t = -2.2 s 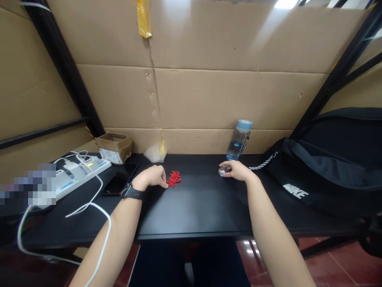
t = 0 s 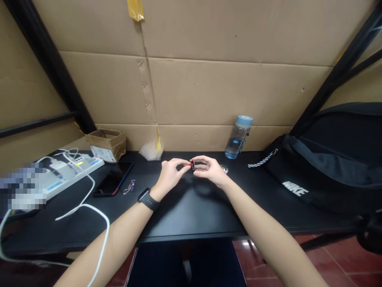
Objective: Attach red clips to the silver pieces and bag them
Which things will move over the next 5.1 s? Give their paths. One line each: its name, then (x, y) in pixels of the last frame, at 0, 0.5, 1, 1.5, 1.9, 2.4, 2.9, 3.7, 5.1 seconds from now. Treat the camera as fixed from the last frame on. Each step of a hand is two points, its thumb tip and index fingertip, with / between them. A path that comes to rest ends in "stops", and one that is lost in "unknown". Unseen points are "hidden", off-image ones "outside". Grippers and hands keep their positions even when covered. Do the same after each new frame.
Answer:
right hand: (195, 175)/(194, 160) (192, 175)/(192, 161) (190, 175)/(191, 163) (190, 173)/(193, 166) (189, 174)/(193, 166) (191, 170)/(193, 164) (189, 175)/(193, 166) (190, 172)/(194, 164) (192, 166)/(192, 164)

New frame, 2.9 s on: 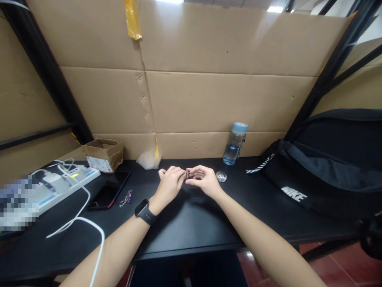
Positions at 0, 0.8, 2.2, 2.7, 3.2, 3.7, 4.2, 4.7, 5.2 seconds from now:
round silver disc: (187, 173) (188, 172) (189, 172) (189, 173) (190, 173) (193, 174) (195, 180) (197, 177) (206, 173)
small red clip: (186, 173) (186, 172) (187, 172) (187, 174) (187, 174) (187, 177) (195, 179) (200, 176) (207, 171)
left hand: (185, 174)/(185, 180) (186, 175)/(187, 175) (186, 173)/(187, 174) (186, 174)/(187, 175) (189, 175)/(189, 175) (194, 183)/(192, 171) (190, 181)/(192, 181) (183, 179)/(189, 178) (171, 182)/(171, 182)
right hand: (187, 184)/(191, 174) (188, 180)/(192, 172) (189, 175)/(190, 172) (189, 173)/(190, 176) (190, 175)/(189, 178) (193, 177)/(193, 179) (199, 178)/(199, 180) (202, 176)/(202, 178) (215, 166)/(213, 167)

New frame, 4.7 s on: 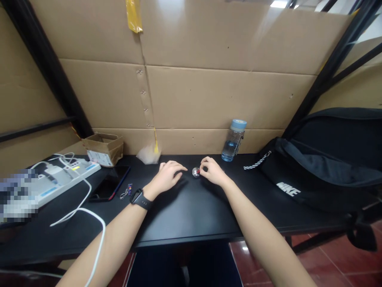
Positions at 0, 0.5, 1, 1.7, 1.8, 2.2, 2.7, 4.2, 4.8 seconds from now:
round silver disc: (196, 172) (204, 169) stops
round silver disc: (218, 171) (218, 171) (218, 173) (218, 172) (218, 171) (218, 169) (218, 163) (184, 157) (185, 158)
small red clip: (198, 171) (205, 167) stops
small red clip: hidden hidden hidden hidden (173, 183) (171, 182) (172, 169) (185, 167) (184, 168)
left hand: (182, 174)/(187, 172) (170, 176)/(170, 176) (168, 186)/(172, 181) (172, 185)/(173, 183) (173, 184)/(173, 183) (175, 176)/(173, 178) (181, 166)/(181, 168) (184, 168)/(186, 170) (185, 169)/(185, 171)
right hand: (200, 171)/(201, 173) (213, 162)/(212, 162) (218, 176)/(215, 167) (219, 176)/(215, 168) (219, 176)/(215, 169) (220, 176)/(216, 169) (221, 173)/(216, 167) (188, 175)/(191, 168) (187, 176)/(189, 170)

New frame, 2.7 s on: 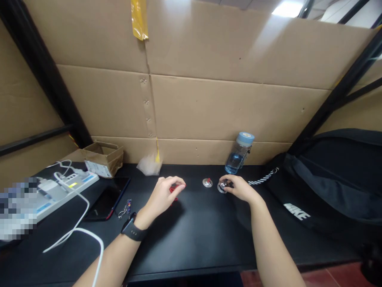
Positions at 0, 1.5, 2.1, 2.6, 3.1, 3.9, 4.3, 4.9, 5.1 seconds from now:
round silver disc: (223, 183) (190, 186) (190, 187) (191, 188) (188, 194) (186, 198) (195, 208) stops
small red clip: (174, 187) (188, 185) (187, 187) (190, 190) (190, 192) (192, 196) (196, 205) (190, 207) (190, 205)
left hand: (183, 184)/(184, 186) (187, 187)/(189, 189) (187, 188)/(188, 190) (187, 189)/(187, 189) (190, 195)/(193, 191) (191, 197)/(192, 198) (194, 207)/(196, 208) (192, 207)/(191, 210) (191, 203)/(191, 207)
right hand: (224, 189)/(219, 182) (191, 197)/(195, 188) (190, 198)/(192, 189) (193, 190)/(192, 192) (195, 190)/(194, 192) (202, 184)/(200, 183) (208, 180)/(209, 180) (208, 179)/(207, 183) (207, 180)/(207, 183)

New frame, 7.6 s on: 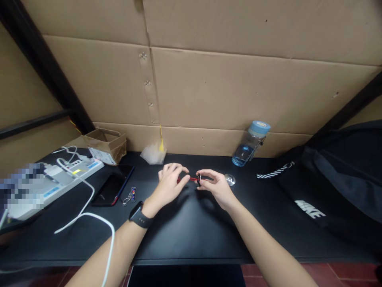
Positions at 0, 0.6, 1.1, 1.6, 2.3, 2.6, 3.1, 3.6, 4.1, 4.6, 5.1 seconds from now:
round silver disc: (200, 179) (201, 180) (201, 181) (209, 173) (220, 170) (218, 170) (218, 171) (214, 185) (211, 188) (205, 186) (200, 186)
round silver disc: (198, 180) (200, 180) (199, 181) (207, 173) (218, 170) (217, 170) (217, 172) (213, 185) (209, 188) (204, 186) (200, 186)
small red clip: hidden hidden hidden hidden (224, 171) (224, 171) (224, 173) (219, 185) hidden hidden hidden
small red clip: (194, 180) (195, 180) (194, 181) (202, 173) (215, 171) (215, 173) (215, 175) hidden hidden hidden hidden
small clear plastic bag: hidden hidden (153, 155) (177, 152) (197, 173) (199, 174) (199, 176) (198, 178) (197, 179) stops
left hand: (187, 176)/(187, 173) (159, 163)/(158, 153) (159, 164)/(160, 157) (169, 162)/(173, 154) (194, 185)/(197, 172) (199, 186)/(204, 178) (201, 191)/(202, 185) (204, 206)/(208, 195) (202, 207)/(207, 195) (202, 209)/(208, 195) (201, 210)/(207, 196)
right hand: (200, 181)/(199, 173) (201, 181)/(200, 173) (201, 182)/(199, 174) (209, 176)/(207, 168) (219, 174)/(217, 165) (219, 175)/(216, 167) (219, 176)/(216, 168) (217, 190)/(212, 185) (211, 193)/(208, 191) (208, 191)/(204, 188) (205, 187)/(201, 187)

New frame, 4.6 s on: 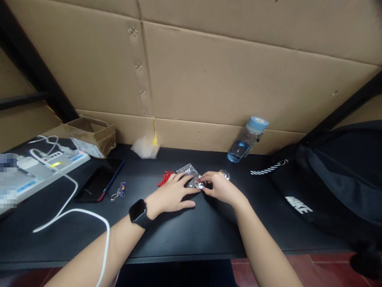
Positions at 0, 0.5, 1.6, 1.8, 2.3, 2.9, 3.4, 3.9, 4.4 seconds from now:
round silver disc: (199, 182) (194, 181) (190, 171) (190, 170) (190, 178) (190, 180) (190, 183) (191, 180) (189, 168)
round silver disc: (198, 182) (194, 181) (190, 171) (189, 170) (190, 178) (190, 180) (189, 183) (191, 180) (188, 168)
left hand: (195, 205)/(202, 191) (194, 206)/(201, 191) (185, 190)/(192, 184) (187, 182)/(190, 176) (186, 178)/(185, 183) (183, 180)/(182, 179) (180, 183)/(187, 181) (183, 179)/(182, 182) (173, 168)/(173, 170)
right hand: (202, 187)/(198, 184) (199, 183)/(195, 182) (203, 173)/(197, 168) (201, 176)/(197, 172) (200, 178)/(201, 180) (197, 178)/(198, 178) (197, 184)/(190, 178) (196, 177)/(195, 171) (191, 171)/(187, 168)

